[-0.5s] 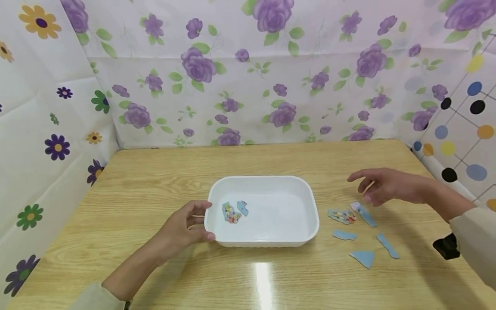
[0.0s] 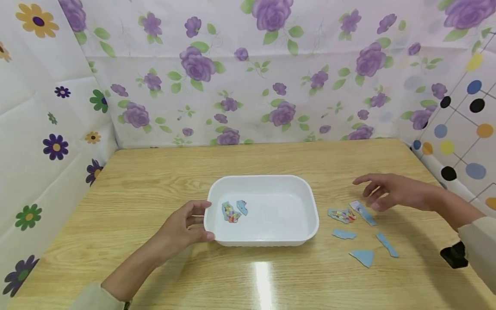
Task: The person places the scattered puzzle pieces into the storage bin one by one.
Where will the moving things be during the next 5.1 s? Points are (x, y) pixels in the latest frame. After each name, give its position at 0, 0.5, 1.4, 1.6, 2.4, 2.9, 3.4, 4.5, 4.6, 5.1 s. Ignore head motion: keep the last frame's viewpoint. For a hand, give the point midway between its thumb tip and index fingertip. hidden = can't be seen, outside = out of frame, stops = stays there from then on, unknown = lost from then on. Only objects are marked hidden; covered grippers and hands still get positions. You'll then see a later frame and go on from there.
long blue puzzle piece with pale tip: (363, 213) (363, 213) (363, 213) (364, 213) (365, 214) (366, 211) (366, 201) (359, 176) (356, 174) (342, 173)
right hand: (356, 193) (358, 206) (357, 211) (357, 211) (357, 212) (359, 208) (360, 198) (354, 175) (351, 175) (339, 171)

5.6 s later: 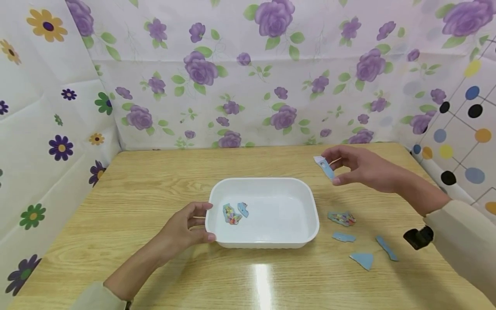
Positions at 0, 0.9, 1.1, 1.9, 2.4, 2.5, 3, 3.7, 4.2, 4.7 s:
long blue puzzle piece with pale tip: (325, 168) (283, 185) (278, 187) (258, 209) stops
right hand: (321, 168) (281, 185) (274, 187) (257, 196) (270, 193) (275, 191) (296, 185) (323, 179) (341, 191) (346, 202)

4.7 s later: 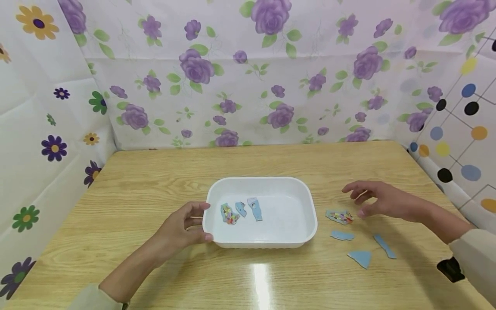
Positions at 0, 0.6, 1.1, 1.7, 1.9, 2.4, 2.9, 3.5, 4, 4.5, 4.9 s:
multicolored patterned puzzle piece: (339, 217) (339, 217) (340, 216) (341, 218) (342, 216) (342, 204) (344, 192) (338, 184) (330, 172) (299, 178) (282, 186)
right hand: (343, 200) (343, 213) (342, 215) (341, 215) (342, 215) (344, 203) (346, 191) (342, 184) (332, 171) (303, 177) (288, 184)

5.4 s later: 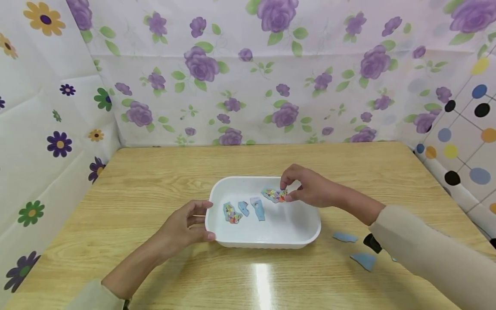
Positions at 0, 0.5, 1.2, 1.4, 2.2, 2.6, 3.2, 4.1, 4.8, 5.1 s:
multicolored patterned puzzle piece: (274, 195) (277, 212) stops
right hand: (280, 193) (284, 186) (309, 185) (323, 189) (367, 204) (377, 216) (379, 243) (380, 248) stops

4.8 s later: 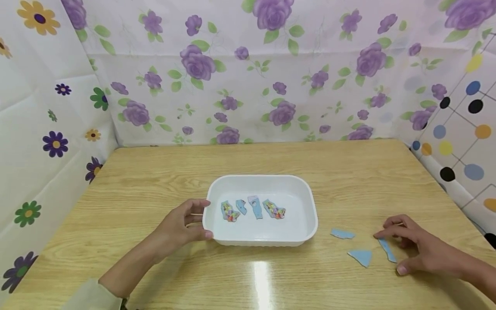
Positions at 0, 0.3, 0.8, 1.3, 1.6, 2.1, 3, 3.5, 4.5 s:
long narrow blue puzzle piece: (387, 250) (387, 250) (387, 243) (390, 233) (391, 226) (381, 218) (349, 200) (311, 192) (251, 217)
right hand: (377, 247) (377, 247) (376, 241) (379, 230) (380, 223) (370, 214) (340, 198) (304, 193) (247, 219)

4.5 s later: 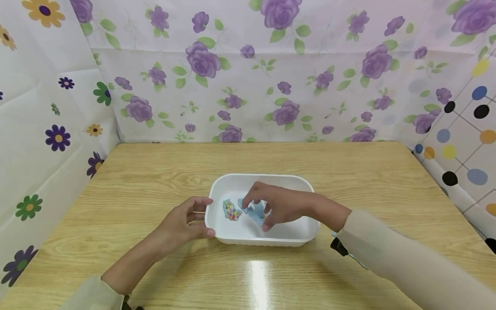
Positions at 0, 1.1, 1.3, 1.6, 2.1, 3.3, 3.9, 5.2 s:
long narrow blue puzzle piece: (254, 216) (255, 230) stops
short narrow blue puzzle piece: (344, 235) (344, 235) (344, 235) (344, 235) (344, 235) (349, 232) (352, 228) (324, 191)
right hand: (250, 218) (299, 204) (318, 202) (336, 202) (337, 224) (342, 230) (345, 226) (320, 190)

